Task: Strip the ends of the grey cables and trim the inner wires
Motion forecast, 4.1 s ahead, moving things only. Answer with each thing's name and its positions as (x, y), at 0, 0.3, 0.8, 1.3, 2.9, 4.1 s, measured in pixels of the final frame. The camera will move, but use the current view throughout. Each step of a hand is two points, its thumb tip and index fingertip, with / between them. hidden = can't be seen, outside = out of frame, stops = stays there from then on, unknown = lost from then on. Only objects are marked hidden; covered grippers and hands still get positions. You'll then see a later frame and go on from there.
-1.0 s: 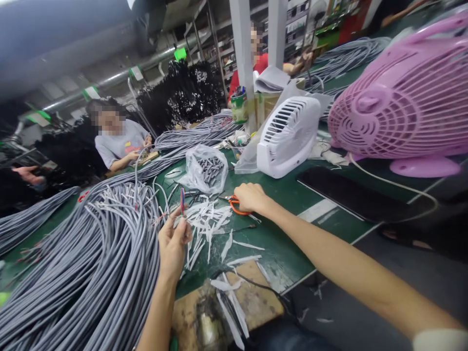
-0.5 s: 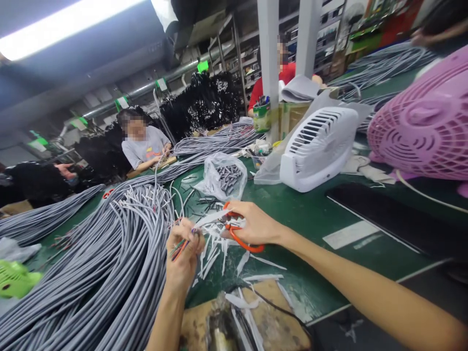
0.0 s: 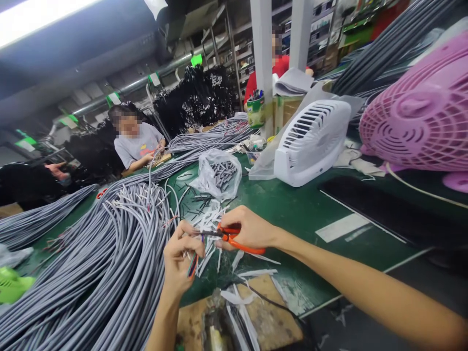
orange-handled scissors: (228, 235) (233, 230) (230, 230) (229, 229) (226, 240) (256, 208)
grey cable: (196, 244) (190, 236) (211, 229) (203, 239) (195, 229) outside
left hand: (199, 248)/(201, 260) (196, 240)/(198, 237) (210, 230)/(211, 234) (194, 220)/(195, 234) (199, 231)/(192, 227) outside
right hand: (216, 244)/(237, 239) (214, 217)/(237, 223) (207, 236)/(223, 229) (210, 227)/(224, 226) (209, 237)/(228, 240) (244, 234)/(241, 240)

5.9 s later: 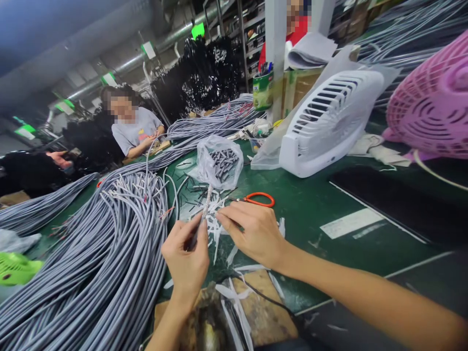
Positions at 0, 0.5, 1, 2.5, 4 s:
left hand: (204, 224)/(204, 214) (209, 225)/(210, 216) (205, 219)/(207, 221) (205, 226)/(206, 225) (198, 218)/(203, 221)

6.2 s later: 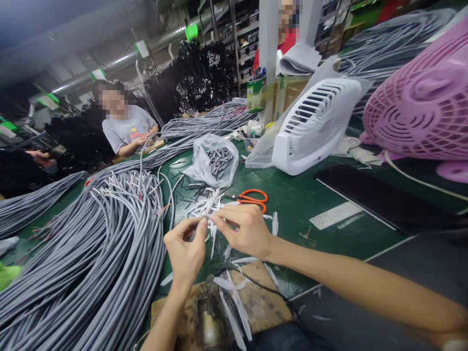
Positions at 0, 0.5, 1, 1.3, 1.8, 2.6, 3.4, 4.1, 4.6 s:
thin black sleeve tube: (230, 223) (227, 226) (229, 214) (229, 214) (232, 214) (232, 254) (234, 225) (228, 222) (227, 229)
right hand: (212, 214)/(218, 227) (210, 217)/(211, 226) (211, 209)/(222, 225) (212, 208)/(226, 227) (214, 209)/(225, 229) (211, 245)/(212, 248) (217, 217)/(218, 228) (214, 212)/(215, 219) (214, 217)/(214, 224)

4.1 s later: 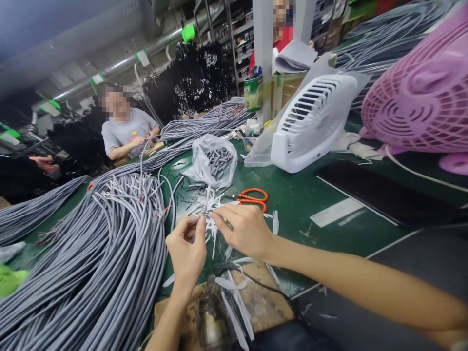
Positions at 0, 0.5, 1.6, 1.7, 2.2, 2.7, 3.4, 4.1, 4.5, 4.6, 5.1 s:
grey cable: (203, 214) (203, 220) (201, 216) (203, 216) (203, 213) (201, 217) (196, 214) (200, 216) (201, 217) (201, 215) (205, 224)
thin black sleeve tube: (227, 222) (226, 229) (229, 218) (228, 220) (223, 258) hidden hidden hidden hidden hidden hidden
left hand: (205, 219)/(205, 226) (203, 224)/(205, 225) (200, 219)/(204, 223) (203, 220)/(205, 223) (201, 215)/(206, 222) (198, 219)/(205, 227) (196, 218)/(202, 224) (204, 220)/(202, 220) (207, 219)/(201, 214) (205, 216)/(203, 211) (204, 214)/(205, 220)
right hand: (212, 213)/(214, 220) (212, 218)/(213, 225) (212, 211)/(215, 214) (211, 211)/(215, 216) (203, 251)/(208, 253) (214, 207)/(215, 210) (207, 226)/(213, 230) (201, 220)/(200, 215) (208, 216)/(202, 214) (208, 213)/(204, 215) (205, 219)/(209, 221)

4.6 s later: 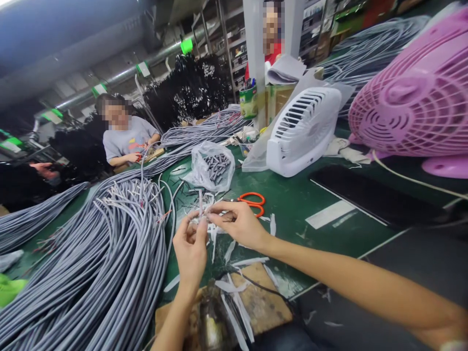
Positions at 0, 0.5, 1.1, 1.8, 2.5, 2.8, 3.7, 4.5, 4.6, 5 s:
grey cable: (201, 218) (205, 227) (207, 224) (208, 218) (201, 227) (203, 228) (203, 226) (205, 227) (205, 227) (210, 225)
left hand: (205, 219)/(203, 215) (204, 218)/(205, 223) (194, 223)/(192, 231) (205, 222)/(205, 230) (199, 230)/(202, 229) (202, 234)/(206, 232) (200, 233)/(204, 229) (205, 233)/(207, 231) (204, 234)/(206, 226) (210, 230)/(217, 223)
right hand: (208, 216)/(204, 218) (205, 222)/(209, 224) (209, 213)/(212, 217) (223, 196)/(224, 198) (224, 213)/(220, 219) (218, 217)/(218, 224) (224, 209)/(218, 216) (213, 210)/(219, 217) (216, 204)/(222, 210) (217, 204)/(222, 211)

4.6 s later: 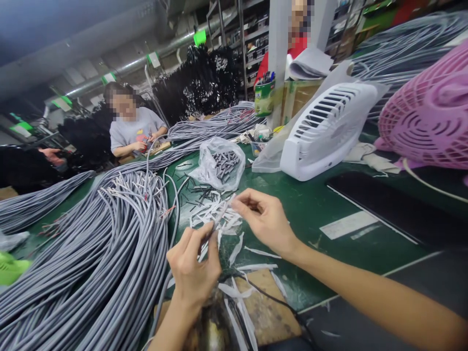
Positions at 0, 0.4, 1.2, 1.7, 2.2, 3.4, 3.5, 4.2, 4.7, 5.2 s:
grey cable: (214, 227) (218, 226) (223, 226) (216, 221) (204, 219) (211, 221) stops
thin black sleeve tube: hidden hidden hidden (270, 234) hidden (243, 235) (244, 235) (243, 233) stops
left hand: (211, 234)/(214, 227) (218, 231)/(225, 224) (221, 229)/(211, 229) (219, 222)/(215, 217) (207, 222)/(206, 214) (215, 231)/(212, 218) (215, 232)/(212, 219) (213, 223)/(210, 218) (215, 226)/(212, 219) (215, 229)/(211, 218)
right hand: (227, 203)/(233, 211) (228, 204)/(232, 211) (221, 222)/(217, 196) (223, 230)/(228, 207) (214, 233)/(215, 223) (228, 221)/(223, 226) (229, 222)/(224, 228) (257, 183)/(252, 197) (225, 223)/(228, 239) (225, 223)/(227, 240)

